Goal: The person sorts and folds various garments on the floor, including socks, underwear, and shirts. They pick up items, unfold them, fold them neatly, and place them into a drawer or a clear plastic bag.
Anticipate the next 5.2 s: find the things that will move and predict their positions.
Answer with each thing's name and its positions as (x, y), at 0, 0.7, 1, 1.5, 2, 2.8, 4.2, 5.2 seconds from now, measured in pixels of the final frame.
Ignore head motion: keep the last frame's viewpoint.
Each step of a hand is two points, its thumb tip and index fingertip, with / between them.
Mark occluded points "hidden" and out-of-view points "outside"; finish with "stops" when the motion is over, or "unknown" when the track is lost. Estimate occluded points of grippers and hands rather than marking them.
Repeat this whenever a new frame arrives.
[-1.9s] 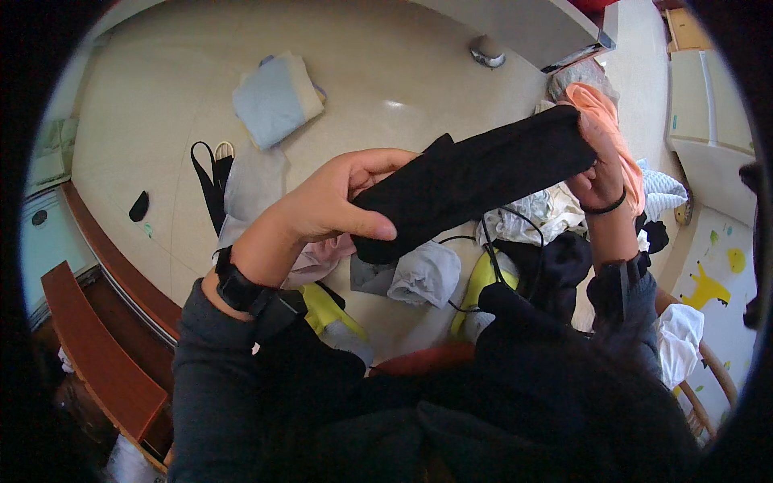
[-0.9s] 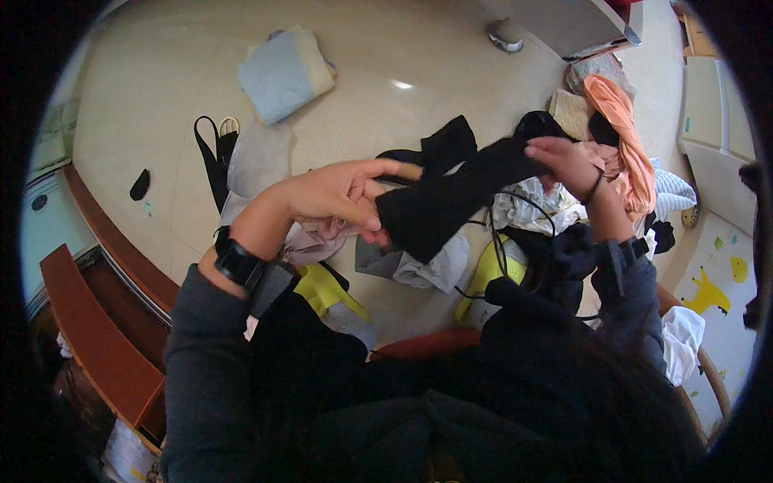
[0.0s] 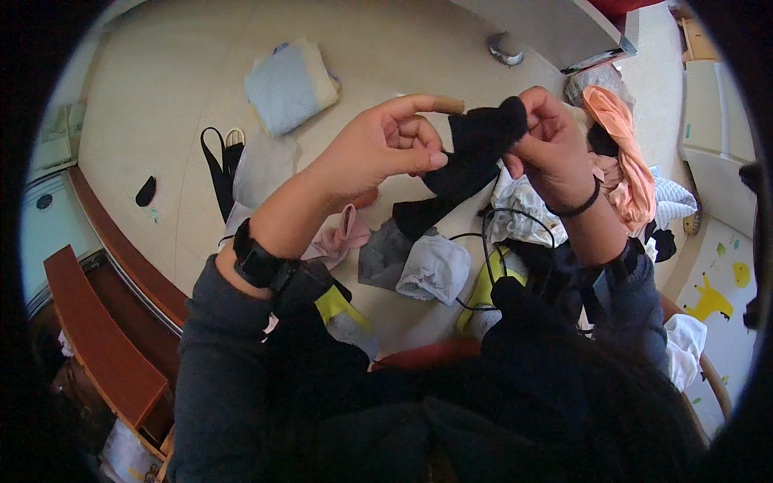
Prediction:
black crew sock: (423, 213) (423, 213) (423, 213) (423, 213) (425, 211) (642, 181) (599, 163) (659, 191)
black crew sock: (473, 147) (473, 138) (439, 141) (479, 158) (423, 133) (604, 145) (595, 165) (599, 158)
left hand: (441, 161)/(452, 119) (444, 127)/(442, 116) (408, 85)/(418, 78) (435, 190)/(450, 156) (397, 109)/(415, 103) (559, 123)/(568, 109) (574, 191)/(582, 141) (573, 142)/(577, 119)
right hand: (504, 139)/(510, 113) (523, 114)/(513, 83) (527, 105)/(531, 83) (539, 104)/(541, 82) (437, 212)/(429, 189) (643, 189)/(645, 179) (606, 177)/(604, 190) (666, 204)/(668, 200)

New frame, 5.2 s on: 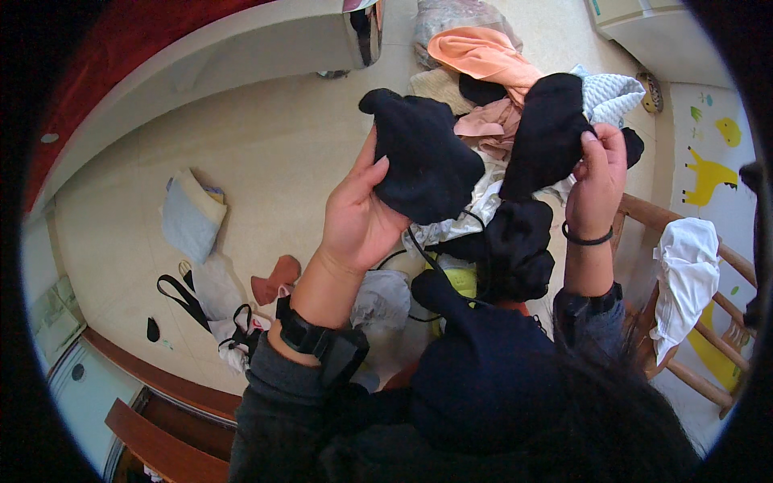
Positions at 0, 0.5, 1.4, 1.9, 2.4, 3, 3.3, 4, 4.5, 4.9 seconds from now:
black crew sock: (546, 133) (418, 156) (370, 221) (293, 209) stops
black crew sock: (423, 157) (409, 149) (385, 137) (270, 187) (270, 187) hidden hidden hidden hidden hidden
black lace underwear: (426, 133) (426, 133) (426, 133) (406, 144) (377, 172) (250, 207) (270, 207) (266, 227) (263, 242) hidden
pale gray-green underwear: (465, 211) (465, 211) (465, 211) (465, 211) (465, 211) (465, 211) (407, 215) (264, 293) (220, 277) (256, 265)
light lavender underwear: (382, 299) (382, 299) (382, 299) (382, 299) (382, 299) (382, 299) (382, 299) (382, 299) (339, 268) (236, 257)
left hand: (385, 158)/(396, 113) (377, 166)/(401, 131) (312, 163)/(339, 126) (290, 222)/(278, 203) (362, 217)/(344, 156) (216, 190)/(229, 177) (229, 182)/(245, 170) (244, 199)/(266, 191) (173, 212)/(183, 193) (205, 223)/(200, 199)
right hand: (577, 133)/(579, 125) (529, 136)/(512, 125) (428, 286)/(434, 276) (411, 135)/(410, 114) (403, 132)/(383, 121) (451, 199)/(444, 177) (435, 151)/(428, 138) (345, 257)/(336, 255) (358, 249)/(364, 242) (321, 269)/(304, 259)

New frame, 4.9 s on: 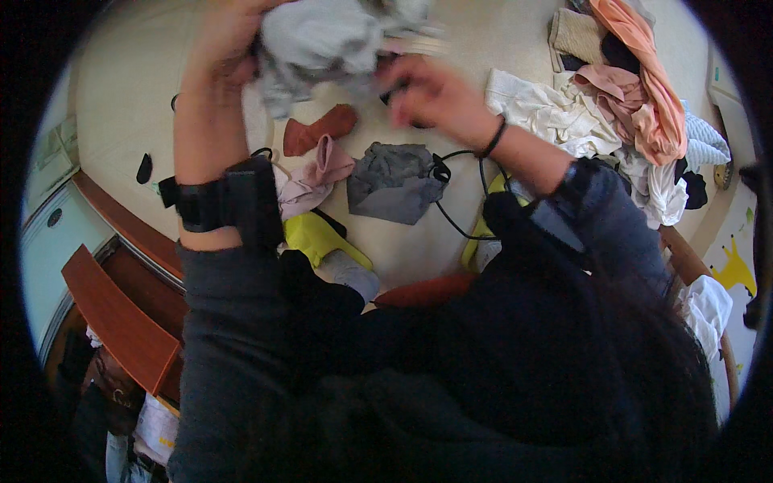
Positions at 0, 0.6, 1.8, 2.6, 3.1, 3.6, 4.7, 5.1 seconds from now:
pale gray-green underwear: (399, 18) hidden outside outside stops
light lavender underwear: (320, 46) hidden hidden hidden hidden (532, 14) stops
dark gray lace underwear: (393, 182) (347, 84) outside (608, 10) stops
cream underwear: (550, 115) (550, 115) (590, 63) (562, 56) outside (476, 27) (559, 107) (501, 42)
left hand: outside outside outside outside outside outside (440, 31)/(462, 36) outside
right hand: (409, 115)/(391, 97) (424, 75)/(371, 61) (629, 66)/(586, 33) (607, 38)/(559, 12) (594, 32)/(580, 23) (604, 87)/(600, 42) (664, 145)/(605, 78) (592, 71)/(576, 57)

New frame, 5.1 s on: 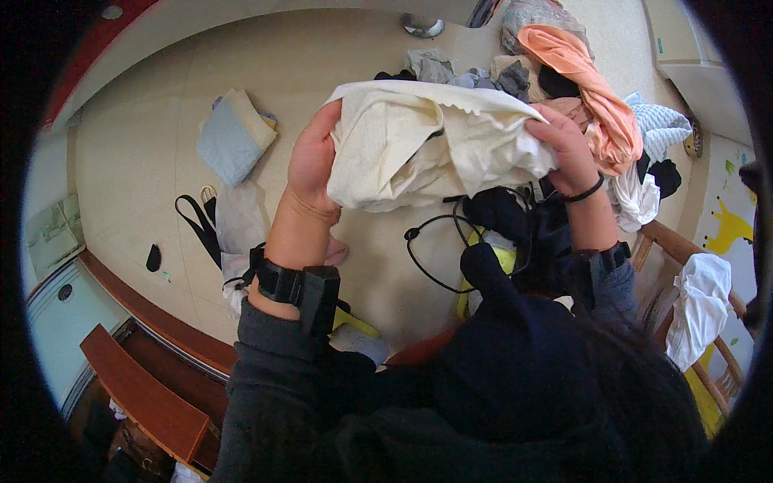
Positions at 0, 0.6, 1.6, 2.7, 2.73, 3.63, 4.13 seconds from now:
cream underwear: (429, 142) (405, 146) (402, 250) (314, 177) (312, 169) (359, 134) (375, 159)
left hand: (334, 100)/(385, 86) (334, 95)/(400, 87) (269, 243)/(277, 223) (166, 286)/(161, 288) (165, 280)/(161, 280) (246, 167)/(243, 151) (296, 223)/(311, 195)
right hand: (525, 121)/(509, 112) (434, 171)/(413, 126) (530, 302)/(510, 301) (529, 117)/(521, 95) (528, 114)/(522, 92) (461, 72)/(450, 57) (446, 166)/(422, 142)

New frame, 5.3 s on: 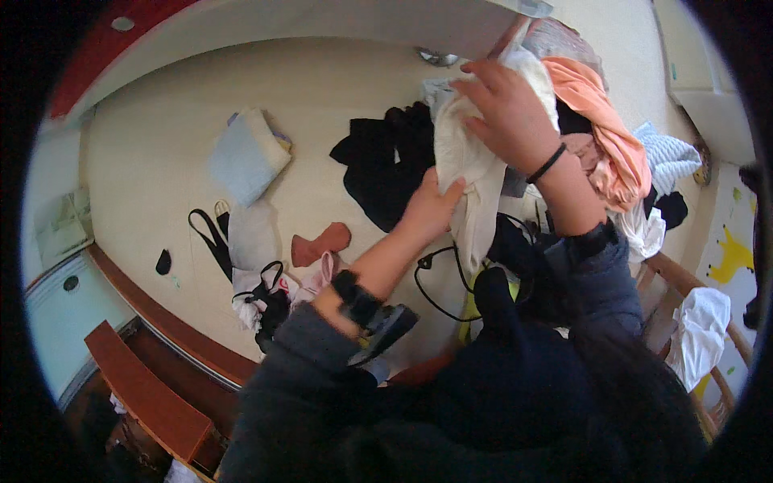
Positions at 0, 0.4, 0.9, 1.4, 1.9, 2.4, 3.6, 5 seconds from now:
black crew sock: (374, 175) (374, 175) (384, 186) (345, 168) (301, 151) (384, 157) (390, 262) (390, 262)
black crew sock: (343, 152) (343, 152) (343, 147) (325, 128) (304, 106) (392, 123) hidden hidden
black lace underwear: (413, 135) (413, 135) (460, 116) (389, 128) (361, 198) stops
pale gray-green underwear: (435, 92) (435, 92) (427, 125) hidden hidden hidden hidden hidden
cream underwear: (473, 157) (476, 116) (497, 180) (440, 217) (414, 104) stops
peach garment: (606, 127) (606, 127) (606, 127) (606, 127) (606, 127) (617, 146) (427, 191) (427, 191)
dusty pink garment: (582, 155) (582, 155) (582, 155) (582, 155) (582, 155) hidden (571, 155) (404, 137)
long black sock: (572, 120) (572, 120) (572, 120) (572, 120) (572, 120) (572, 120) (572, 120) (471, 161)
left hand: (465, 182)/(454, 172) (423, 164)/(398, 146) (375, 160)/(357, 150) (334, 171)/(320, 158) (276, 136)/(282, 112) (360, 156)/(354, 125) (366, 197)/(371, 184) (455, 205)/(460, 180)
right hand: (474, 112)/(463, 83) (444, 159)/(441, 113) (505, 125)/(504, 85) (443, 142)/(441, 83) (457, 162)/(470, 128) (543, 111)/(561, 83) (596, 156)/(603, 140) (500, 131)/(466, 120)

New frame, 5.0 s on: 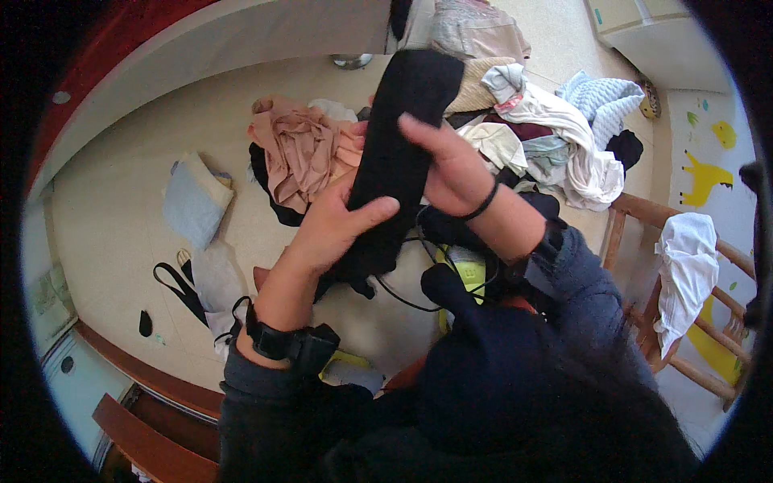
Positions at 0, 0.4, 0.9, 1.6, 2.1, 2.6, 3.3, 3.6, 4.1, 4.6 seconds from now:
long black sock: (396, 151) (355, 167) (286, 160) (243, 157) (232, 157) (288, 156) (173, 172) (163, 167) stops
white garment with pink label: (580, 151) (580, 151) (552, 167) (502, 204) stops
white sock: (505, 82) (505, 82) (505, 82) (530, 84) (557, 88) (337, 196) (219, 193) (215, 187) (209, 193) (205, 194)
sage green garment: (546, 158) (546, 158) (546, 158) (493, 134) (501, 137) (501, 137) (548, 99) (430, 76) (317, 150) (317, 150)
beige knit garment: (477, 82) (477, 82) (477, 82) (477, 82) (477, 82) (477, 82) (477, 82) (477, 82) (448, 109) (473, 82)
left hand: (383, 197)/(386, 172) (332, 196)/(335, 183) (269, 157)/(272, 153) (229, 153)/(235, 147) (236, 149)/(237, 140) (332, 193)/(308, 140) (183, 191)/(177, 162) (173, 188)/(168, 164) stops
right hand: (408, 112)/(374, 111) (480, 100)/(473, 99) (490, 162)/(495, 162) (503, 105)/(498, 104) (583, 103)/(576, 70) (397, 240)/(380, 233) (582, 96)/(579, 88) (465, 144)/(448, 117) (471, 103)/(466, 89) (483, 80)/(483, 74)

